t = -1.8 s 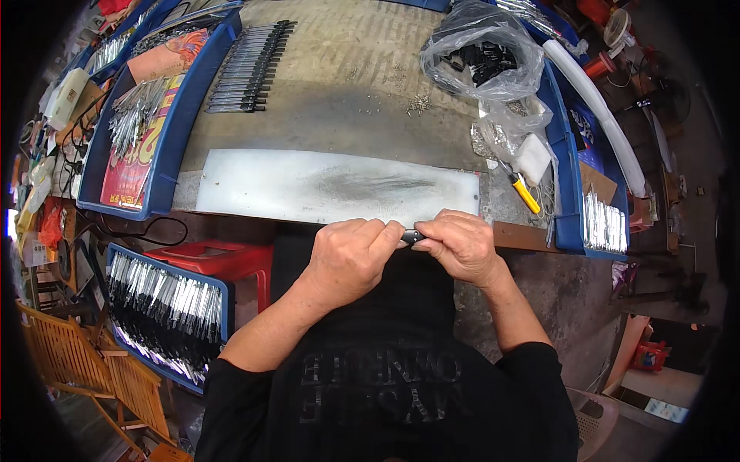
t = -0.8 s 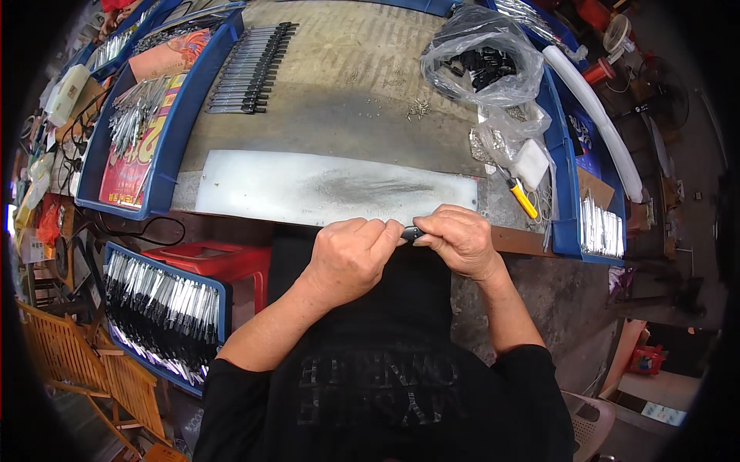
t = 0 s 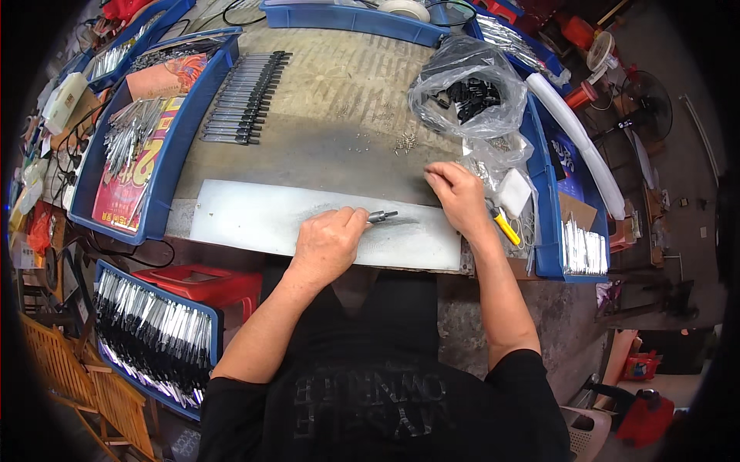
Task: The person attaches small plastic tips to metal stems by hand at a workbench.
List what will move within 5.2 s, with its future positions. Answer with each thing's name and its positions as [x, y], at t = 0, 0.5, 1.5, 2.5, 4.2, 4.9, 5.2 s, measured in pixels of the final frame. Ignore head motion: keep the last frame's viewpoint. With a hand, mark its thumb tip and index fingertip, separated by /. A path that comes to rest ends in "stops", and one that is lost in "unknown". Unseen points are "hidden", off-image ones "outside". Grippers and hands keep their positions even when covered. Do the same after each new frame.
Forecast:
right hand: [432, 175]/[431, 169] [415, 160]/[413, 154] [425, 165]/[420, 163] [393, 213]/[396, 212] [418, 152]/[422, 149] [418, 161]/[422, 168] [402, 196]/[401, 201]

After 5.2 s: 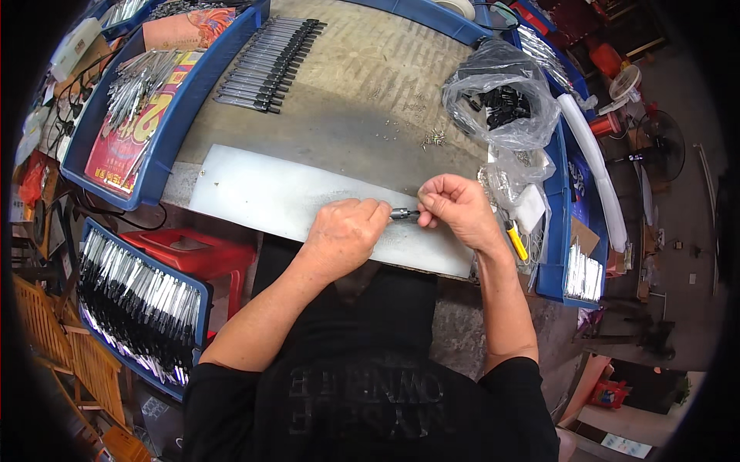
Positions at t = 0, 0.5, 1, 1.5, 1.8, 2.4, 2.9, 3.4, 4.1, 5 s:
metal stem pair with black tip: [393, 214] [392, 215] [394, 214] [395, 214] [394, 215] [395, 215] [396, 215] [397, 214] [391, 216] [336, 181]
left hand: [385, 220]/[383, 208] [386, 221]/[381, 210] [383, 220]/[380, 213] [387, 221]/[383, 210] [386, 220]/[383, 211] [385, 219]/[383, 212] [381, 220]/[381, 213] [386, 218]/[382, 212] [384, 221]/[378, 218] [325, 191]/[329, 178]
right hand: [425, 194]/[423, 198] [409, 213]/[411, 207] [411, 212]/[416, 208] [419, 216]/[419, 213] [413, 214]/[416, 212] [411, 214]/[415, 210] [412, 216]/[416, 213] [415, 219]/[423, 202] [402, 211]/[399, 210] [408, 215]/[406, 209]

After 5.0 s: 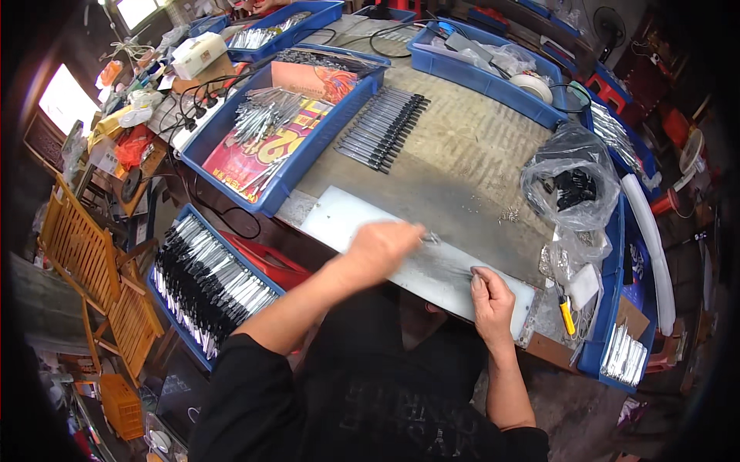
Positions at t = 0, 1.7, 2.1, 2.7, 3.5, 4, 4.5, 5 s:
metal stem pair with black tip: [423, 237] [360, 165] stops
flat metal stem: hidden hidden [284, 150] [354, 179] [448, 300] [404, 269] [404, 275] [404, 280]
left hand: [413, 243]/[419, 234] [279, 158]/[273, 154] [287, 157]/[282, 156] [341, 191]/[338, 186] [447, 307]/[449, 303] [409, 278]/[408, 273] unknown
right hand: [476, 276]/[475, 271] [477, 280]/[476, 276] [479, 278]/[477, 275] [478, 277]/[477, 274] [506, 300]/[509, 289] [609, 340]/[607, 340] [610, 338]/[610, 339] [618, 316]/[618, 313]

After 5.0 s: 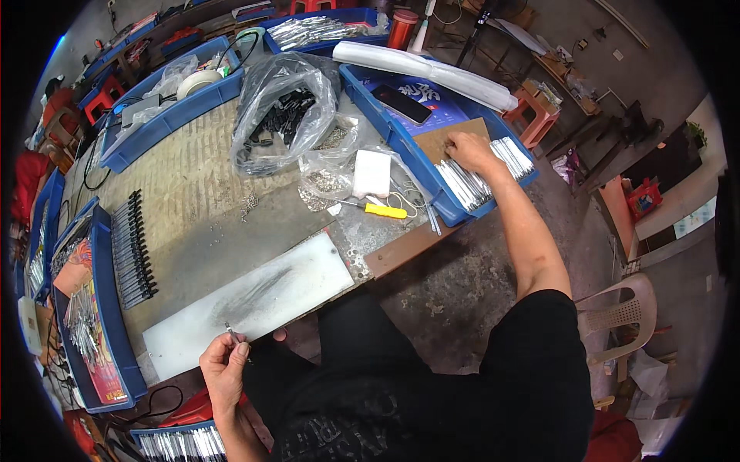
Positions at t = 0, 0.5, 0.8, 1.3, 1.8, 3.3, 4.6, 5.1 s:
flat metal stem: [237, 342] [237, 342] [237, 341] [236, 341] hidden [246, 340] [259, 346] [266, 346]
bunch of metal stems: hidden hidden hidden hidden [471, 167] [476, 121] [327, 225] [330, 223]
right hand: [451, 147]/[450, 143] [452, 153]/[457, 154] [455, 154]/[460, 152] [465, 151]/[469, 148] [461, 154]/[464, 154] [469, 119]/[464, 103] [349, 219]/[353, 214] [355, 233]/[361, 229]

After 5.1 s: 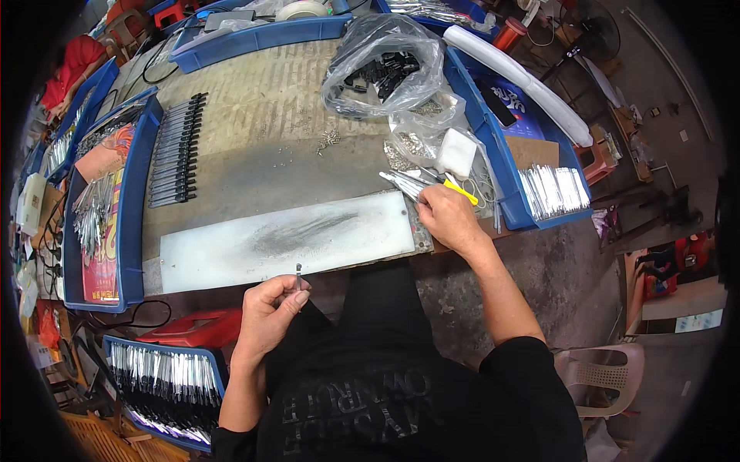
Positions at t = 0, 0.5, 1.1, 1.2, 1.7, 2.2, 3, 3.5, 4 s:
flat metal stem: [299, 286] [311, 280] [342, 265] [342, 265] [346, 266] [347, 267] [335, 238] [337, 235] [341, 278]
flat metal stem: hidden [420, 215] [360, 261] [355, 262] [354, 264] [355, 266] [344, 241] [344, 238] [343, 279]
left hand: [306, 294]/[305, 290] [318, 286]/[320, 279] [346, 262]/[352, 262] [346, 260]/[352, 261] [349, 262]/[355, 260] [350, 262]/[355, 262] [340, 231]/[344, 236] [339, 226]/[343, 232] [348, 273]/[342, 281]
right hand: [421, 204]/[428, 202] [419, 218]/[424, 214] [364, 271]/[364, 269] [360, 273]/[359, 270] [357, 273]/[356, 271] [356, 273]/[358, 272] [345, 244]/[344, 246] [345, 240]/[342, 242] [351, 254]/[356, 247]

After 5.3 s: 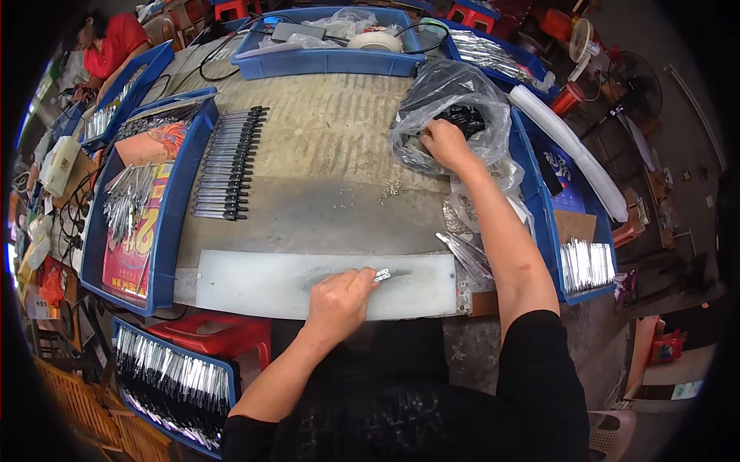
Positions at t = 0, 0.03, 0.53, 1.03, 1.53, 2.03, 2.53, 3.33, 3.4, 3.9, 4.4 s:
flat metal stem: [370, 280] [371, 279] [373, 276] [371, 293] [374, 302] [379, 310] [378, 315] [374, 325] stops
flat metal stem: [372, 283] [372, 282] [376, 279] [374, 296] [376, 305] [380, 313] [380, 318] [376, 327] stops
black plastic tip: hidden hidden [452, 147] [416, 273] [414, 294] [411, 304] [400, 310] [397, 320] [397, 322] [395, 331] [396, 324]
left hand: [373, 279]/[368, 278] [374, 279]/[368, 278] [374, 278]/[369, 273] [377, 290]/[371, 288] [377, 302]/[372, 299] [378, 314]/[377, 307] [380, 316]/[380, 310] [380, 325]/[377, 317] [382, 328]/[378, 318] [376, 335]/[381, 324] [381, 329]/[378, 320]
right hand: [424, 137]/[427, 130] [423, 138]/[426, 130] [447, 159]/[445, 150] [428, 263]/[424, 267] [426, 284]/[424, 285] [426, 286]/[424, 302] [411, 296]/[410, 309] [398, 327]/[401, 312] [398, 329]/[400, 313] [392, 341]/[396, 325] [395, 332]/[402, 318]

